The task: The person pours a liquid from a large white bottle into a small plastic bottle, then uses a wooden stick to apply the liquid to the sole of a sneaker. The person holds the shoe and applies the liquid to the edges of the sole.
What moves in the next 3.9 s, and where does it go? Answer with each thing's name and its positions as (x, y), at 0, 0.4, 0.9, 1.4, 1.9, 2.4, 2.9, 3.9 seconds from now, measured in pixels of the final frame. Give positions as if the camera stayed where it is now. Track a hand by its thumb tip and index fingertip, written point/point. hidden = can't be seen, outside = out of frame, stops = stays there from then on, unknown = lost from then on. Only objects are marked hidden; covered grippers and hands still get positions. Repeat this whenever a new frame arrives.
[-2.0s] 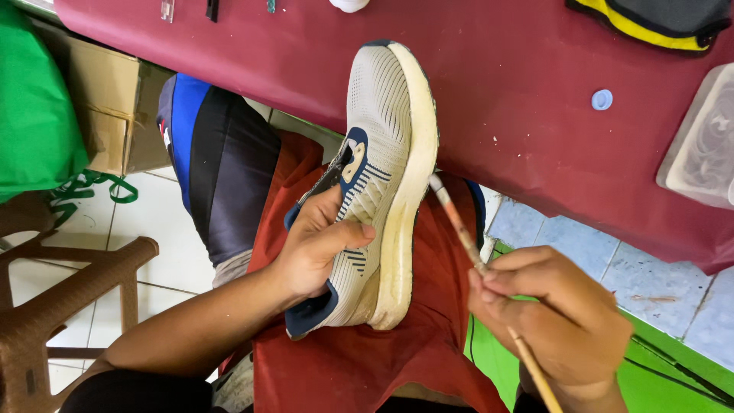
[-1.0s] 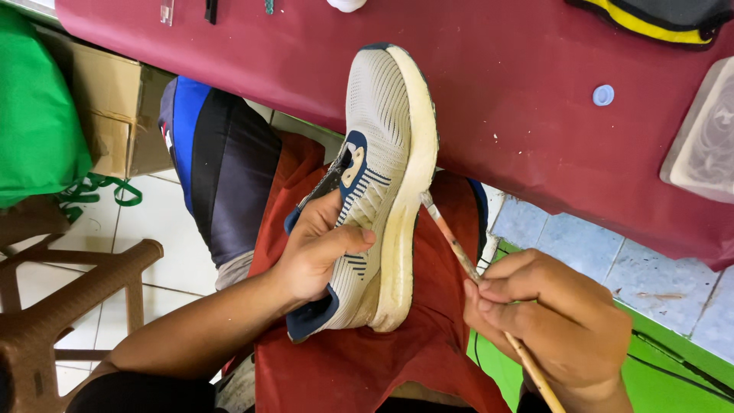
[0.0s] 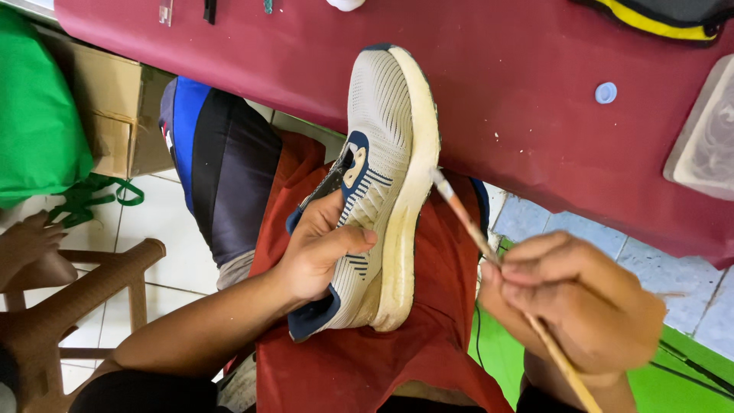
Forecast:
long wooden paintbrush: (516, 296) (508, 320) (530, 300) (560, 280) (518, 328) (522, 299) (509, 330) (514, 329)
right hand: (494, 285)/(508, 298) (463, 263)/(493, 295) (482, 260)/(502, 271) (490, 217)/(525, 251) (459, 264)/(495, 302) (463, 236)/(497, 273) (451, 275)/(485, 308) (455, 293)/(493, 321)

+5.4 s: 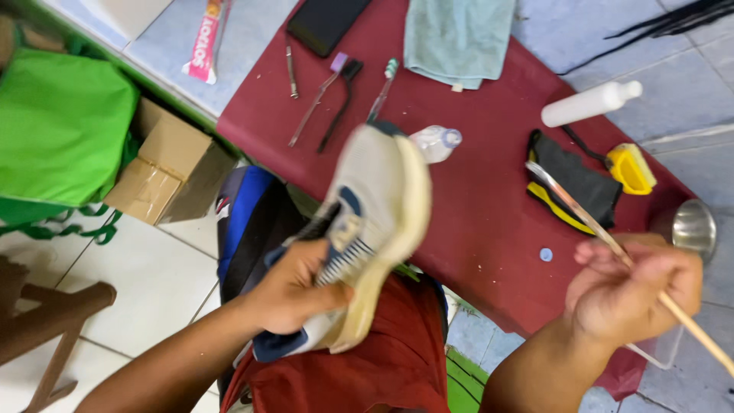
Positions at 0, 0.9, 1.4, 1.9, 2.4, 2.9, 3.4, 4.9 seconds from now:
beige and navy sneaker: (356, 235) (476, 225) (466, 229) stops
long wooden paintbrush: (628, 264) outside (609, 370) (608, 333) (648, 370) outside outside outside
small clear plastic bottle: (434, 143) (434, 143) (434, 143) (428, 147) (493, 200) (504, 244) (488, 252) hidden
left hand: (357, 293)/(355, 277) (475, 249)/(480, 243) (499, 256)/(516, 218) (432, 172)/(415, 116) (481, 217)/(503, 170) (478, 249)/(519, 215) (475, 254)/(501, 223) unknown
right hand: (662, 255)/(634, 259) (630, 397)/(628, 396) (609, 364)/(607, 362) (609, 327)/(608, 328) (620, 339)/(625, 331) (631, 385)/(628, 371) (632, 371)/(643, 374) outside

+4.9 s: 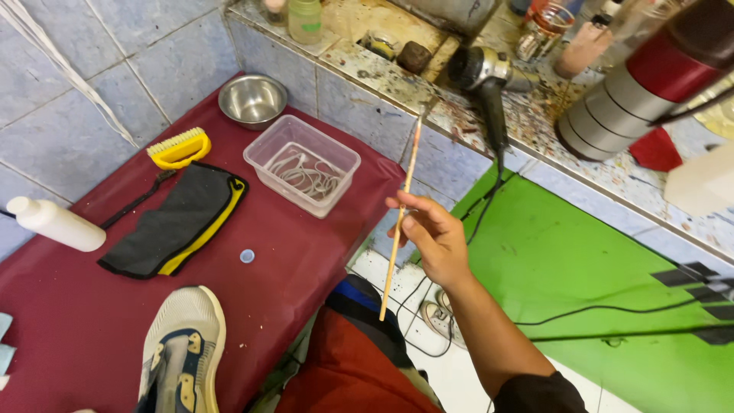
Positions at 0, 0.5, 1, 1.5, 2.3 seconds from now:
long wooden paintbrush: (401, 216) (385, 142) (472, 88) outside outside
right hand: (405, 222)/(400, 193) (388, 150)/(384, 132) (487, 100)/(468, 85) outside outside

